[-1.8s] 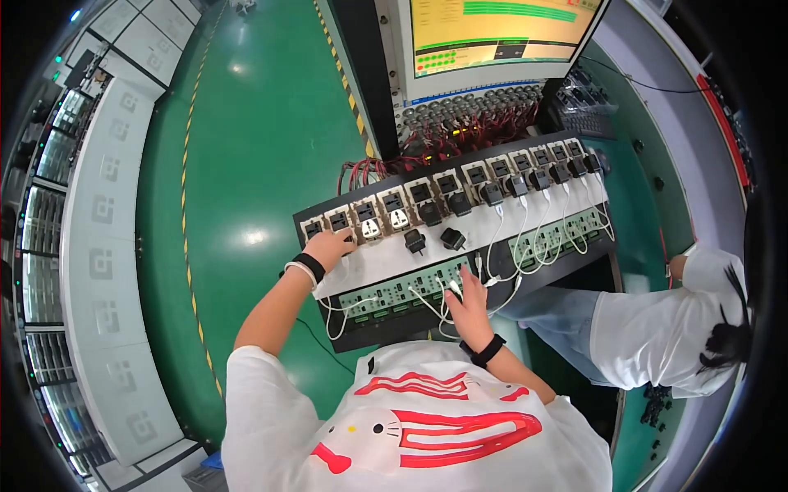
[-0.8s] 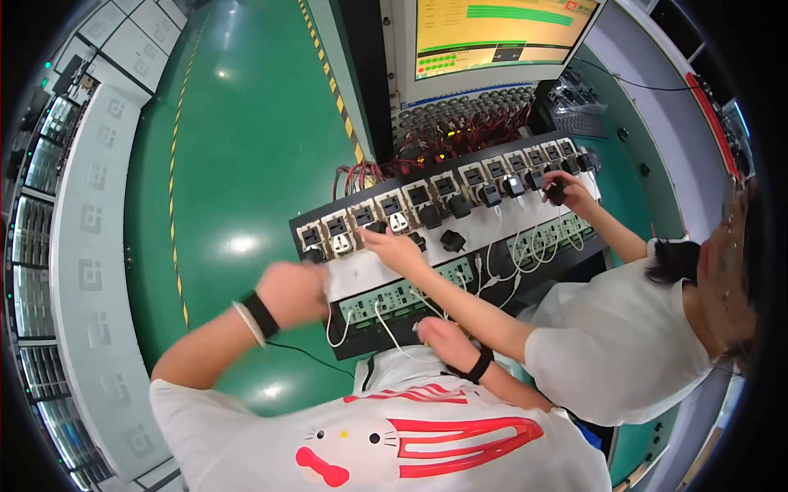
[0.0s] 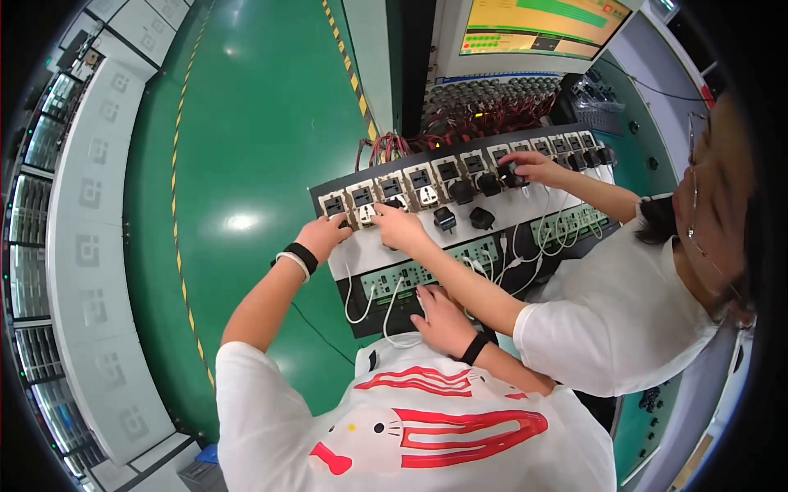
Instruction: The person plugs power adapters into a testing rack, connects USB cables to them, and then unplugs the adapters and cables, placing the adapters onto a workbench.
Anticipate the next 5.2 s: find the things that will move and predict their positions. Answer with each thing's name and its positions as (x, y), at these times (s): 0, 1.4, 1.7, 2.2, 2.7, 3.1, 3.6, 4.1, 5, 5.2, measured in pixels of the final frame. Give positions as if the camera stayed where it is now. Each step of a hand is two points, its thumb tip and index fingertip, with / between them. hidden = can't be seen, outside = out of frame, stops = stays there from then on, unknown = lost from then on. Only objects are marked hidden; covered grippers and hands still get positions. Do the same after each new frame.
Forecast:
black power adapter: (341, 221) (348, 316) (381, 304) (384, 317) (389, 317) (454, 365) (528, 413) (580, 444) (743, 297) hidden
white USB cable: (352, 315) (365, 323) (397, 295) (381, 303) (378, 304) (375, 285) stops
left hand: (333, 239)/(346, 234) (357, 322)/(352, 316) (387, 314)/(382, 306) (393, 328)/(397, 304) (397, 328)/(396, 307) (401, 327)/(399, 305) (471, 372)/(468, 352) (577, 445)/(577, 441) unknown
right hand: (418, 317)/(422, 293) (411, 310)/(430, 280) (432, 289)/(452, 268) (435, 285)/(443, 270) (455, 250)/(476, 231) (455, 309)/(470, 285) (513, 366)/(527, 352) (542, 434)/(544, 427) (608, 422)/(610, 431) (601, 420)/(605, 431)

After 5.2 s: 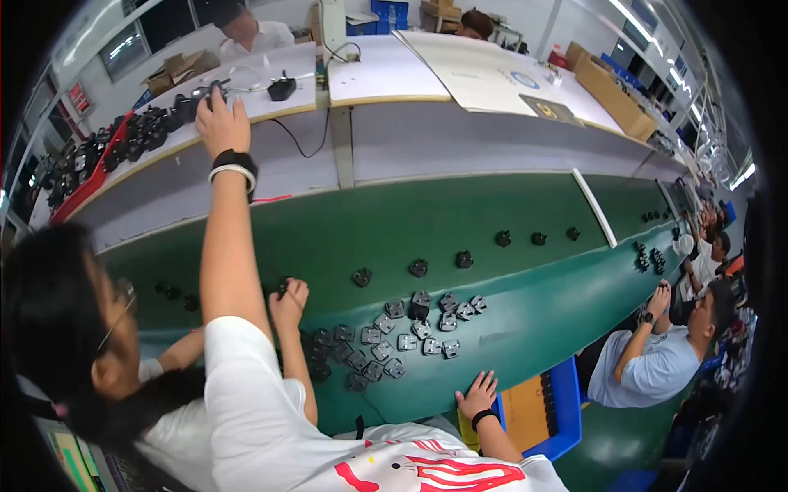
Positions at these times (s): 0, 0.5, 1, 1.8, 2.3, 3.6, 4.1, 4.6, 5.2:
black power adapter: (215, 95) (197, 110) hidden hidden hidden hidden hidden hidden hidden
bunch of black power adapters: (417, 267) (417, 267) (417, 267) (303, 317) outside outside hidden outside outside
black power adapter: (463, 260) (463, 260) (463, 260) (497, 255) (394, 424) outside outside outside outside
left hand: (235, 101)/(217, 89) (234, 121)/(202, 100) (385, 279)/(356, 263) (296, 340)/(250, 310) outside outside unknown
right hand: (457, 395)/(485, 374) (469, 352)/(483, 339) (458, 274)/(461, 250) (500, 258)/(494, 244) (398, 434)/(382, 424) outside outside outside outside

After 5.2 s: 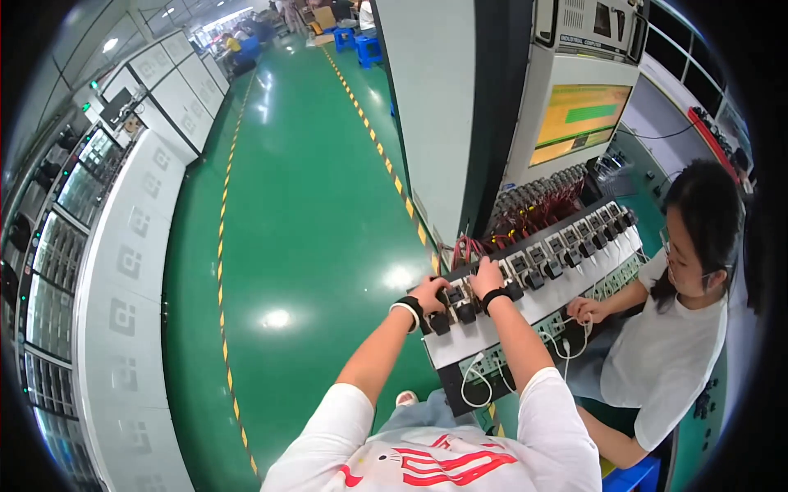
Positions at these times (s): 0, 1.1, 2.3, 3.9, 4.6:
white USB cable: (472, 396) (474, 396) (482, 352) (492, 374) (448, 384)
left hand: (442, 309)/(448, 287) (434, 297)/(445, 293) (436, 323)/(435, 310) (447, 300)/(450, 287) (455, 306)/(462, 295)
right hand: (470, 277)/(483, 264) (470, 405)/(467, 399) (475, 364)/(474, 368) (513, 372)/(509, 374) (482, 330)/(480, 328)

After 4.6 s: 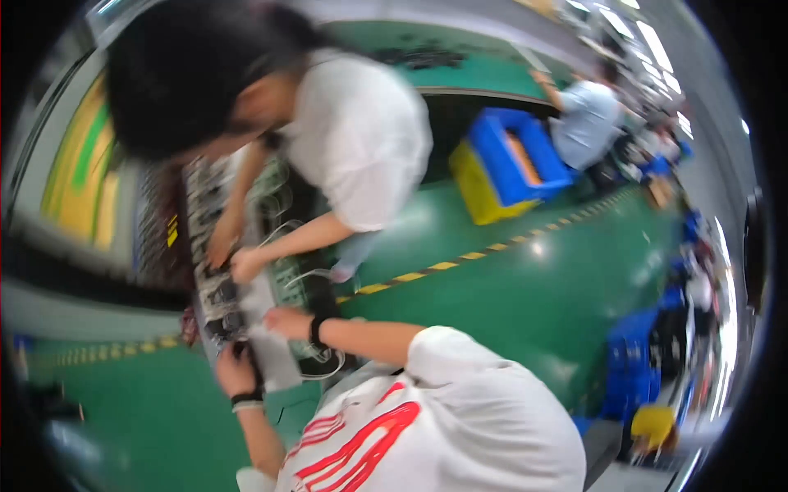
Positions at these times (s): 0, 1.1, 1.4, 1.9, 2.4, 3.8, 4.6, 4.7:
white USB cable: (322, 306) (322, 306) (322, 306) (340, 287) (308, 283) (289, 297) (292, 324) (292, 324)
left hand: (244, 346)/(235, 336) (250, 346)/(239, 339) (249, 348)/(236, 341) (235, 327)/(227, 324) (242, 314)/(234, 304) stops
right hand: (271, 324)/(271, 322) (262, 341)/(269, 343) (272, 326)/(267, 309) (374, 294)/(360, 293) (296, 291)/(300, 297) (259, 314)/(267, 315) (357, 296)/(352, 297) (351, 297)/(347, 298)

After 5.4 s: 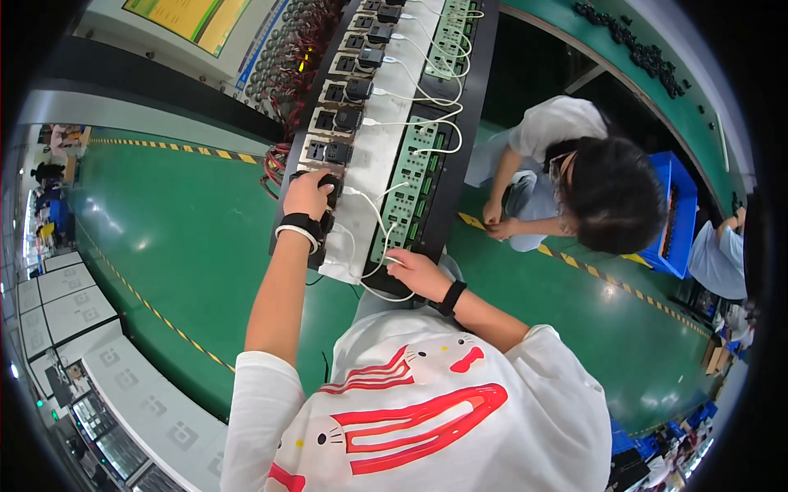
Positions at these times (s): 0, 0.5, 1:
white USB cable: (380, 225) (380, 225) (356, 238)
left hand: (330, 187)/(325, 171) (345, 200)/(363, 184) (336, 192)/(337, 174)
right hand: (391, 268)/(387, 256) (398, 279)/(395, 267) (346, 190)/(352, 188)

